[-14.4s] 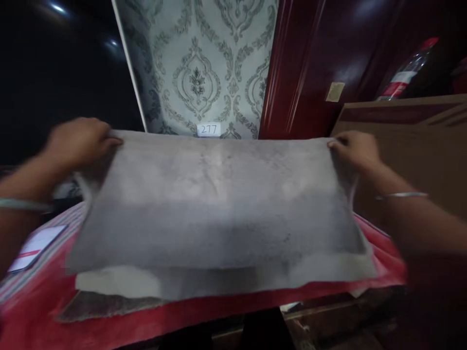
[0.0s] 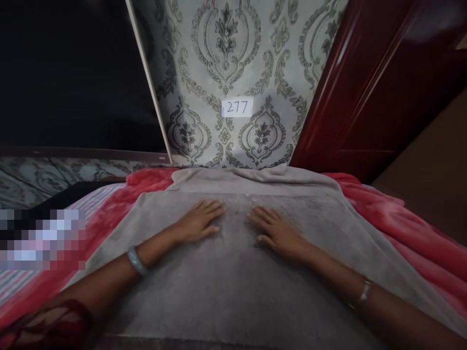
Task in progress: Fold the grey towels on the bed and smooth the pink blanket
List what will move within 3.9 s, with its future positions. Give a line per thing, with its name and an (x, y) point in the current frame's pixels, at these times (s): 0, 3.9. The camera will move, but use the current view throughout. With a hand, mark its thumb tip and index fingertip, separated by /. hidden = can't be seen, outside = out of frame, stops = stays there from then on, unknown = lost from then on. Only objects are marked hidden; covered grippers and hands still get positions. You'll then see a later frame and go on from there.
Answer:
left hand: (217, 226)/(221, 208) (166, 285)/(167, 251)

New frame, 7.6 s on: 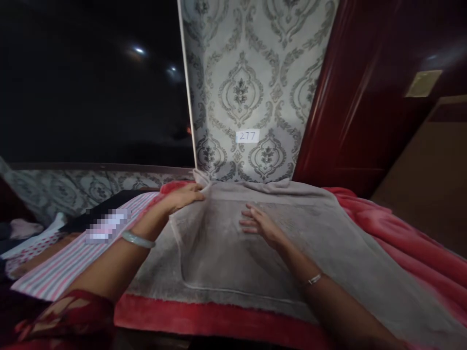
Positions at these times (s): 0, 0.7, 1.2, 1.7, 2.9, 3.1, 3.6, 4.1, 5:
grey towel with white label: (256, 247) (263, 243) (272, 244) stops
right hand: (249, 207)/(246, 204) (257, 226)/(255, 220) (271, 231)/(268, 222) (274, 229)/(271, 219) (288, 249)/(287, 227) (291, 251)/(289, 230) (261, 262)/(265, 235) (261, 253)/(263, 236) (279, 240)/(264, 226)

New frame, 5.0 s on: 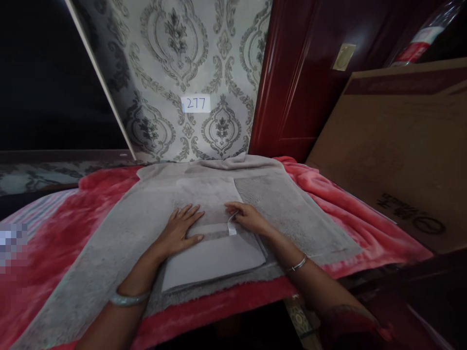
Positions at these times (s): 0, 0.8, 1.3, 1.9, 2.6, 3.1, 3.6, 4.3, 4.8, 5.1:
grey towel with white label: (233, 226) (231, 226) (231, 226) (231, 226) (231, 226) (236, 219) (240, 222) (243, 226) (220, 229) (223, 225)
left hand: (204, 237)/(204, 213) (203, 238)/(204, 214) (207, 211)/(209, 204) (211, 195)/(205, 186) (211, 193)/(204, 183) (210, 193)/(204, 184) (210, 192)/(204, 183) (213, 192)/(216, 190) (193, 190)/(204, 198) (206, 202)/(205, 196)
right hand: (237, 219)/(222, 207) (212, 239)/(215, 214) (221, 200)/(223, 187) (216, 192)/(219, 183) (260, 178)/(254, 172) (275, 173)/(274, 170) (291, 188)/(292, 189) (289, 182)/(277, 176) (194, 221)/(189, 206) (239, 206)/(233, 196)

